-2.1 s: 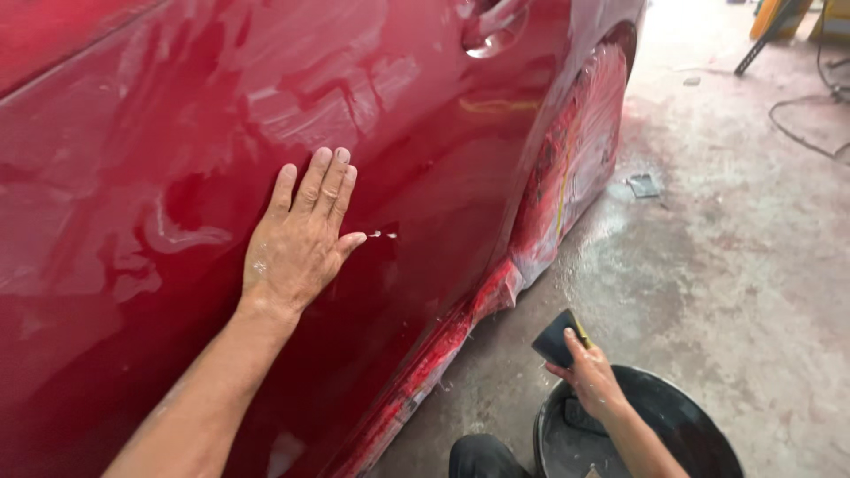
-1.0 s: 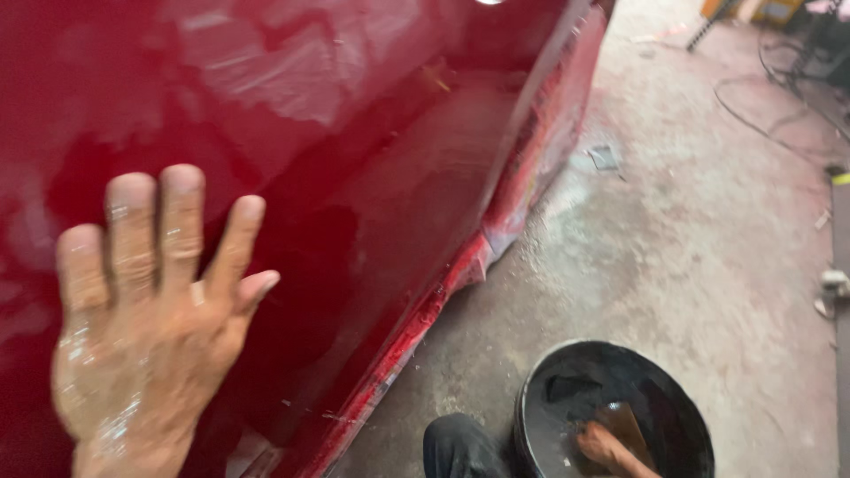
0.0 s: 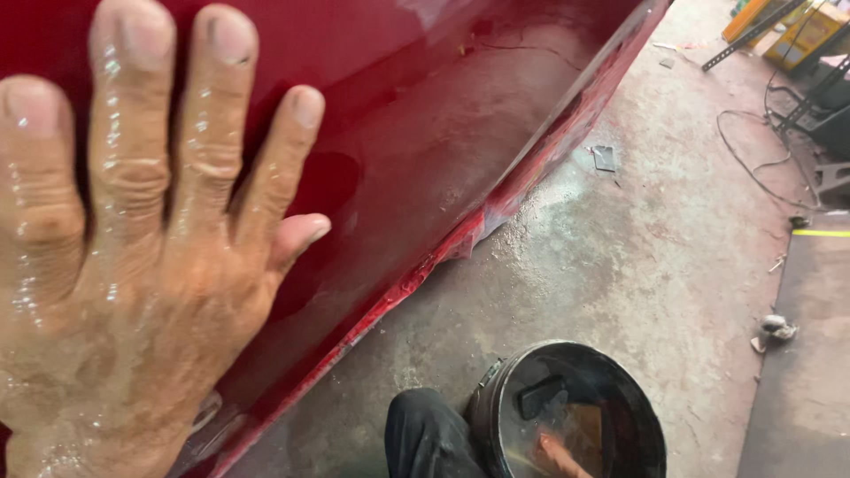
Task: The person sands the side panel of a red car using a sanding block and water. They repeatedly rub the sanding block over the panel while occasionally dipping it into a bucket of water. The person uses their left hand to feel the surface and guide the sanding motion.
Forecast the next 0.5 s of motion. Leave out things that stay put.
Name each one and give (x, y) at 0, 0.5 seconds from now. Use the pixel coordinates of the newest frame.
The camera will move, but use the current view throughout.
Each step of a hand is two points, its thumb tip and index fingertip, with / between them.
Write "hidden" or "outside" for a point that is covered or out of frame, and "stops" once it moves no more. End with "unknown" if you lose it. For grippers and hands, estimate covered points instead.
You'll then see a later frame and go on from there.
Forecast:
left hand: (317, 249)/(300, 99) (320, 231)/(289, 91)

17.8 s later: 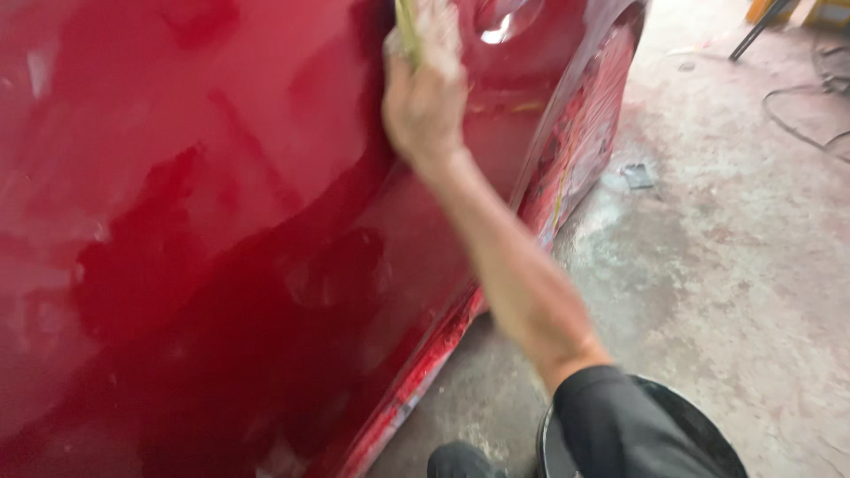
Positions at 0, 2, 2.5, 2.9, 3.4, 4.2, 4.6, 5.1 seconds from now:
yellow sanding block wrapped in gray sandpaper: (408, 29) hidden (113, 70) outside outside outside (151, 175) (119, 197)

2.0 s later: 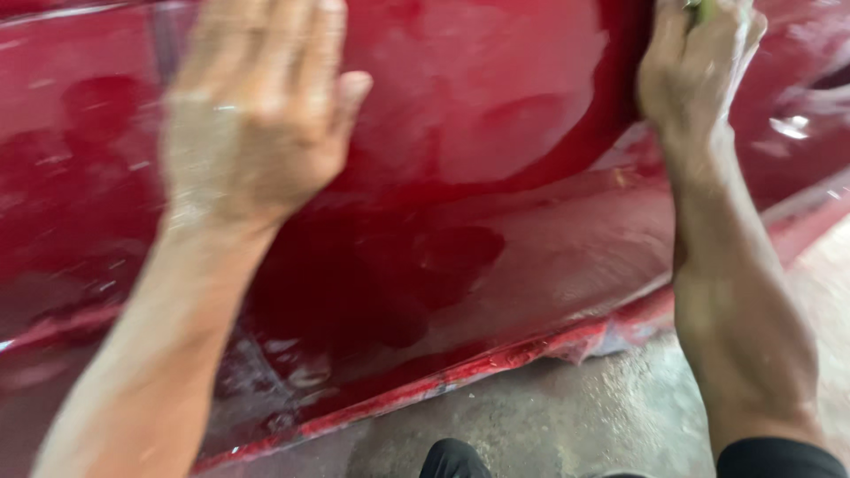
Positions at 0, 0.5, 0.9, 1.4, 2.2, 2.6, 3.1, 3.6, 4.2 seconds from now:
yellow sanding block wrapped in gray sandpaper: hidden (534, 19) (391, 72) (354, 64) (250, 226) (500, 104) (441, 105) (417, 209) (331, 225)
left hand: (337, 85)/(308, 19) (209, 159)/(190, 101) (187, 154)/(156, 94) (184, 156)/(156, 100) (95, 156)/(69, 98) (151, 201)/(143, 138) (86, 204)/(90, 135) (118, 190)/(131, 160) (138, 189)/(141, 179)

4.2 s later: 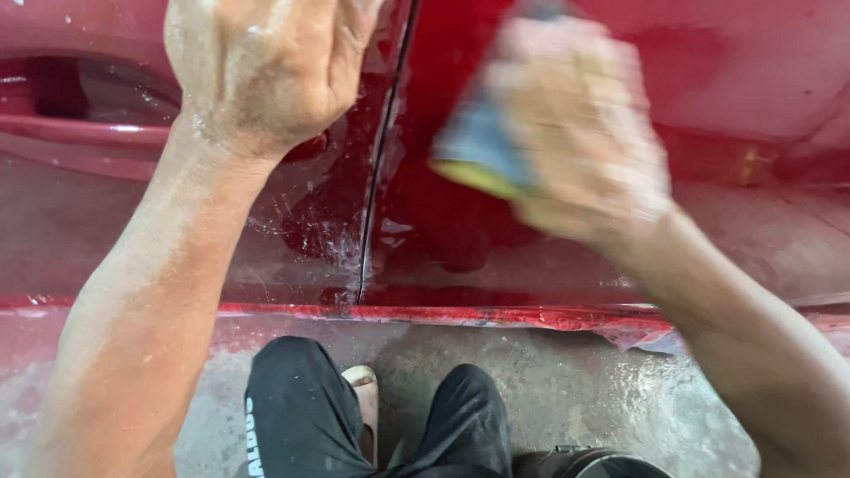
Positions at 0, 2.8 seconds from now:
yellow sanding block wrapped in gray sandpaper: (491, 119) (427, 85)
left hand: (336, 1)/outside (258, 5)/(273, 18)
right hand: (518, 157)/(504, 67) (458, 107)/(479, 1)

